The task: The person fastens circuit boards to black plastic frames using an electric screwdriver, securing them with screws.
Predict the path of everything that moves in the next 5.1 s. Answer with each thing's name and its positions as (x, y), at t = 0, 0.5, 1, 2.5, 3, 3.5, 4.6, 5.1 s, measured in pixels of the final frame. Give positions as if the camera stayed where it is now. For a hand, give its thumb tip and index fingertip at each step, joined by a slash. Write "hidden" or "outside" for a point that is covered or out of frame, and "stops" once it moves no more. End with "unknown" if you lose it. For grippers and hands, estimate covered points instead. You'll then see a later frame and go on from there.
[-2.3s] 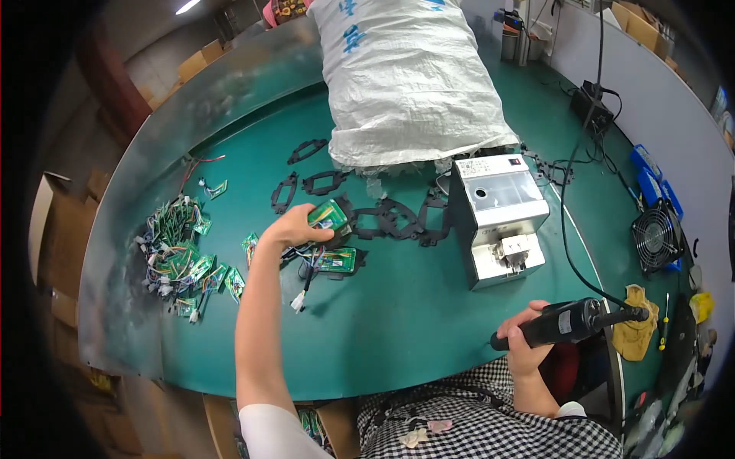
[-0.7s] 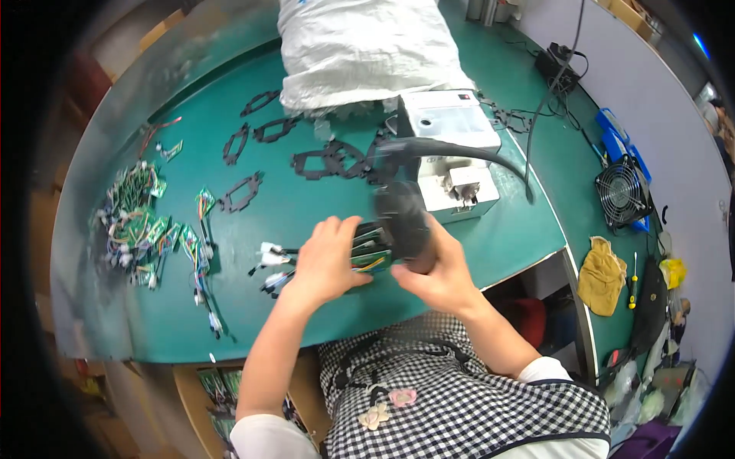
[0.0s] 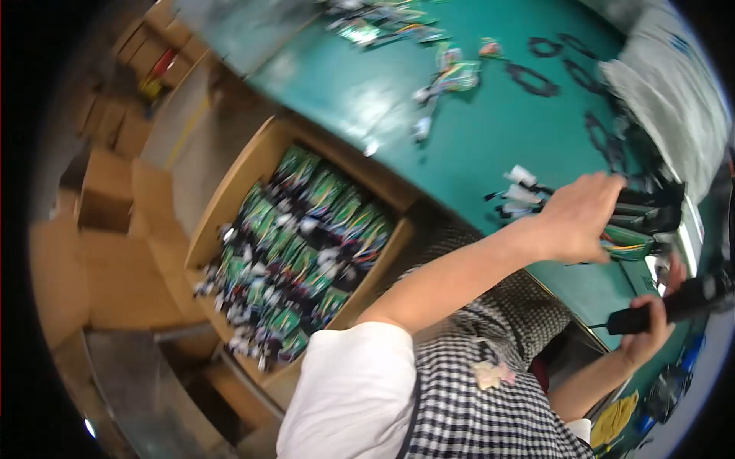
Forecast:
black electric screwdriver: (672, 305) (634, 260) (648, 257) (657, 336) (658, 328) (652, 317) (655, 333) (658, 329)
stack of framed circuit boards: (632, 220) (176, 211) (239, 205) hidden hidden hidden hidden hidden
green circuit board with wires: (490, 48) (490, 48) (490, 48) (490, 48) (490, 48) (490, 48) (486, 46) (563, 201)
left hand: (601, 256)/(616, 192) (189, 229)/(179, 212) (243, 224)/(224, 198) unknown
right hand: (658, 300)/(676, 265) (615, 259)/(628, 235) (628, 262)/(640, 249) (640, 319)/(656, 311) (639, 314)/(654, 305) (635, 307)/(649, 300) (641, 318)/(656, 315) (643, 312)/(662, 309)

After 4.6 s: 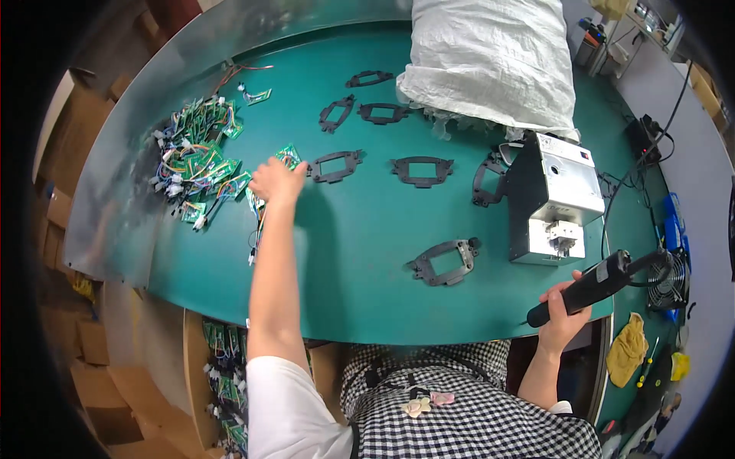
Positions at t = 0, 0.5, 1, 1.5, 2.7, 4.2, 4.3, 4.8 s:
black electric screwdriver: (583, 289) (583, 285) (651, 262) (642, 224) (554, 265) (577, 273) (561, 283) (659, 243)
black plastic frame: (443, 263) (443, 263) (443, 263) (443, 263) (456, 297) (471, 292) (469, 291) (465, 280)
green circuit board with wires: (286, 158) (398, 261) (446, 254) (459, 272) (464, 283) (476, 285) (473, 283) (473, 278)
left hand: (307, 167)/(284, 168) (359, 249)/(365, 240) (428, 279)/(425, 242) (439, 299)/(444, 263) (452, 306)/(459, 271) (452, 304)/(464, 270) stops
right hand: (555, 291)/(575, 271) (551, 287)/(579, 261) (621, 241)/(655, 218) (598, 232)/(625, 191) (492, 271)/(509, 218) (512, 281)/(547, 235) (499, 289)/(521, 244) (625, 230)/(656, 204)

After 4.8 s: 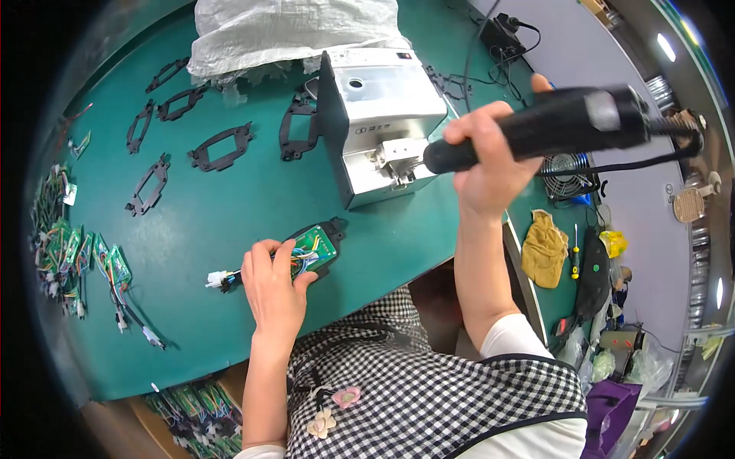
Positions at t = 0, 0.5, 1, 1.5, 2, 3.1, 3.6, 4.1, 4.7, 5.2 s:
black electric screwdriver: (540, 129) (435, 194) (321, 173) (484, 164) (491, 168) (469, 201) (448, 229) (436, 244) (512, 206) (515, 157)
black plastic frame: (315, 249) (317, 267) (303, 279) (321, 257) (316, 250) (244, 229) (219, 222) (196, 215) stops
green circuit board with wires: (311, 248) (313, 266) (296, 275) (316, 255) (311, 250) (240, 228) (191, 213) stops
black plastic frame: (222, 147) (222, 147) (222, 147) (222, 147) (222, 147) (222, 147) (235, 146) (287, 237) (289, 259) (311, 250)
green circuit board with wires: (118, 266) (118, 266) (118, 266) (118, 266) (118, 266) (118, 266) (118, 266) (118, 266) (115, 269) (310, 254)
left hand: (305, 278)/(291, 244) (307, 289)/(299, 269) (311, 288)/(301, 269) (313, 283)/(299, 260) (307, 278)/(283, 234) (246, 261)/(223, 220) (242, 164)/(232, 160) (318, 247)/(293, 210) (134, 277)/(116, 263) (304, 280)/(291, 242)
right hand: (476, 124)/(520, 81) (353, 215)/(409, 120) (260, 245)/(261, 179) (398, 166)/(433, 96) (417, 176)/(460, 113) (401, 218)/(440, 139) (397, 236)/(426, 188) (384, 243)/(420, 196) (456, 196)/(506, 153) (437, 160)/(469, 88)

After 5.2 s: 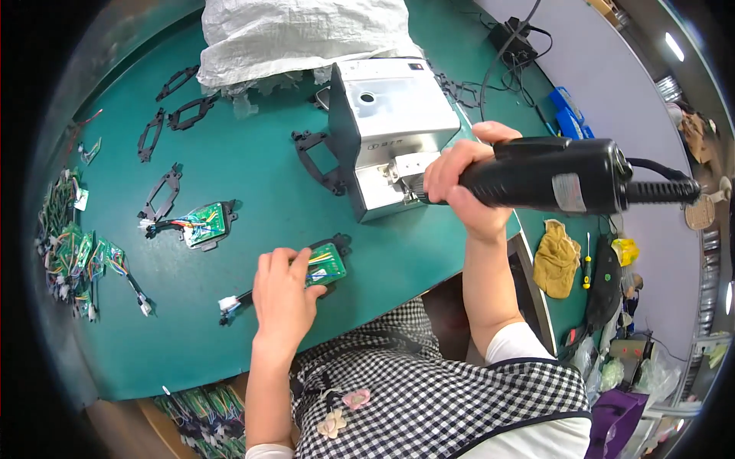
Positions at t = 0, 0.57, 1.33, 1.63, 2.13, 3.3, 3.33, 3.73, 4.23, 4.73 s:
black electric screwdriver: (528, 177) (444, 189) (508, 193) (517, 125) (441, 209) (373, 176) (367, 174) (247, 189) (542, 140) (427, 258)
black plastic frame: (323, 263) (319, 264) (336, 266) (341, 264) (340, 264) (334, 273) (333, 273) (339, 277) (341, 260) (339, 260)
green circuit board with wires: (322, 265) (321, 264) (336, 268) (338, 263) (340, 263) (335, 270) (334, 269) (333, 280) (338, 259) (338, 257)
left hand: (316, 289)/(304, 252) (316, 292)/(301, 256) (331, 297)/(319, 260) (330, 290)/(316, 250) (327, 291)/(315, 258) (328, 294)/(315, 279) (328, 295)/(316, 279) (326, 293)/(315, 276) (317, 282)/(312, 260) (315, 269)/(317, 257)
right hand: (449, 179)/(482, 103) (366, 208)/(413, 133) (427, 195)/(471, 127) (445, 144)/(478, 92) (363, 252)/(388, 182) (301, 229)/(327, 148) (296, 230)/(316, 151) (257, 258)/(252, 218) (475, 134)/(510, 92) (353, 271)/(410, 180)

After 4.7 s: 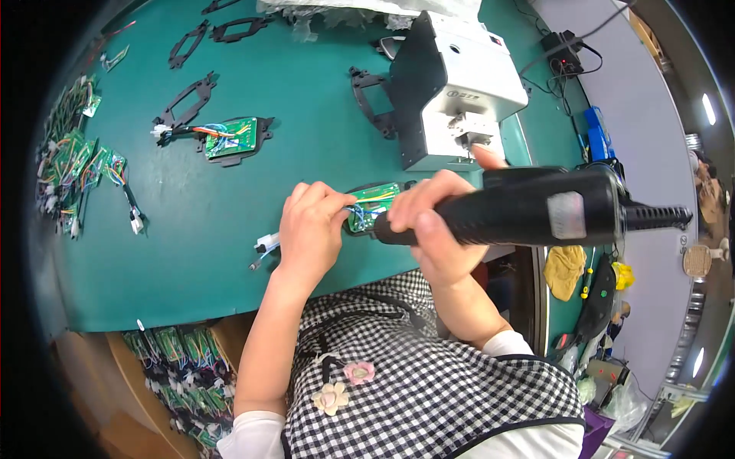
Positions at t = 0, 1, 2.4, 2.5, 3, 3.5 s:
black electric screwdriver: (505, 211) (539, 207) (507, 201) (510, 199) (608, 179) (589, 112)
black plastic frame: (376, 209) (237, 129) (228, 151) stops
green circuit board with wires: (373, 207) (233, 126) (224, 149) stops
green circuit board with wires: (113, 164) (113, 164) (102, 174) (151, 191) (247, 268) (306, 221)
left hand: (343, 215)/(350, 202) (201, 151)/(207, 136) (117, 204)/(109, 181) (141, 235)/(143, 202) (249, 293)/(225, 255) (298, 260)/(278, 211)
right hand: (428, 209)/(496, 135) (470, 222)/(510, 152) (457, 200)/(493, 161) (462, 195)/(499, 159) (579, 152)/(609, 128) (525, 126)/(542, 79)

